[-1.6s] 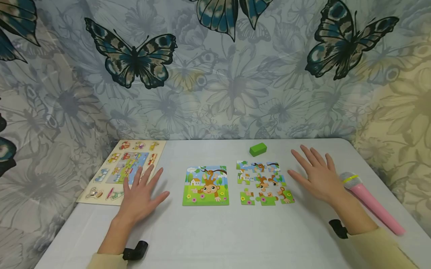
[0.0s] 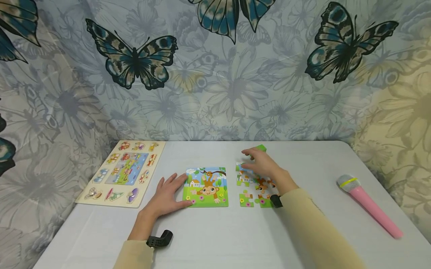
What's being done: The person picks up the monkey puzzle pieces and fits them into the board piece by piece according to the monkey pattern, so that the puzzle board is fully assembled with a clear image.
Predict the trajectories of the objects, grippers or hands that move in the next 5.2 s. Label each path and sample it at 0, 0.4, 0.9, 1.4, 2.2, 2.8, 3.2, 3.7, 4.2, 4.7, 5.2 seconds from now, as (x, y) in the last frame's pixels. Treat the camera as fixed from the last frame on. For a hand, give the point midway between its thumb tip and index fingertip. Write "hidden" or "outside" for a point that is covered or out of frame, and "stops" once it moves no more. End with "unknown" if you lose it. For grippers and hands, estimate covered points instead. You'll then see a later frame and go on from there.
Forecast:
corner puzzle piece with cloud and leaves: (241, 166) (241, 165) (241, 166) (242, 164) (231, 162) (208, 167) (201, 171) (198, 173) stops
right hand: (248, 159) (245, 164) (245, 167) (246, 164) (237, 163) (214, 168) (206, 171) (204, 173) (204, 174) (206, 176) (206, 177)

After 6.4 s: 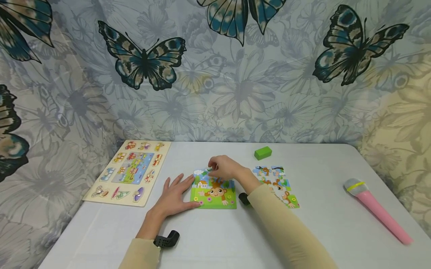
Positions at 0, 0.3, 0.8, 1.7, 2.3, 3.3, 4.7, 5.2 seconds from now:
edge puzzle piece with branch and monkey tail: (261, 171) (261, 171) (262, 171) (262, 170) (262, 170) (261, 169) (221, 170) (214, 173)
right hand: (214, 172) (222, 168) (241, 165) (265, 168) (267, 170) (269, 167) (229, 169) (222, 173)

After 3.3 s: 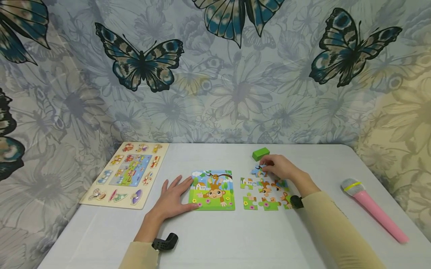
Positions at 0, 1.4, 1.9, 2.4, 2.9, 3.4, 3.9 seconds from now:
edge puzzle piece with branch and monkey tail: (259, 170) (219, 172) (213, 174) (212, 176) stops
right hand: (267, 168) (227, 170) (221, 174) (219, 174) (220, 176) (218, 180) (218, 181)

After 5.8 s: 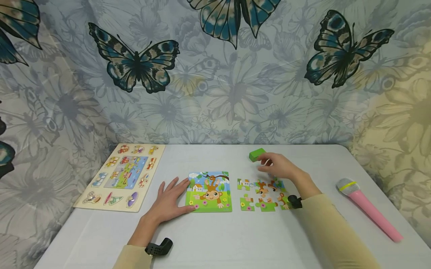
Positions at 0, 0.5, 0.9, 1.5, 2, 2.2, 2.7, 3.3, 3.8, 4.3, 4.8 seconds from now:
corner puzzle piece with sky and branch: (272, 172) (272, 172) (273, 171) (274, 170) (274, 167) (274, 167) (270, 164) (247, 164) (233, 166) (226, 167) (222, 170)
right hand: (264, 166) (273, 168) (277, 171) (279, 172) (280, 169) (280, 168) (277, 165) (254, 166) (240, 168) (233, 168) (228, 171)

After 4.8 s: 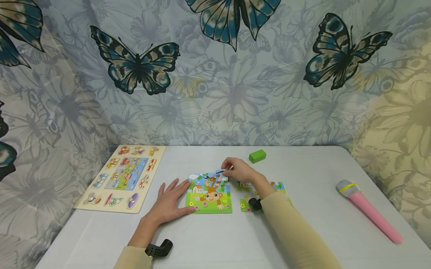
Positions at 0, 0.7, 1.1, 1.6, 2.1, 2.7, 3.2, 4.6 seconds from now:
right hand: (228, 172) (226, 176) (226, 178) (225, 180) stops

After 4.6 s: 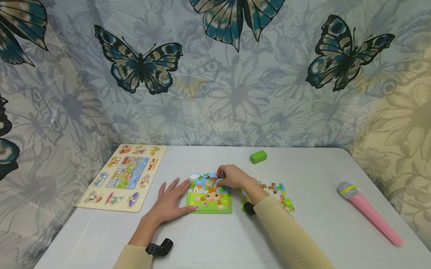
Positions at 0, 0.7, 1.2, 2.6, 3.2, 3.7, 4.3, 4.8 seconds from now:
edge puzzle piece with white house: hidden (246, 185) (246, 185) (245, 185) (245, 184) (240, 180) (218, 180) (208, 183)
right hand: (223, 182) (235, 174) (249, 179) (253, 185) (253, 182) (249, 178) (228, 178) (216, 180)

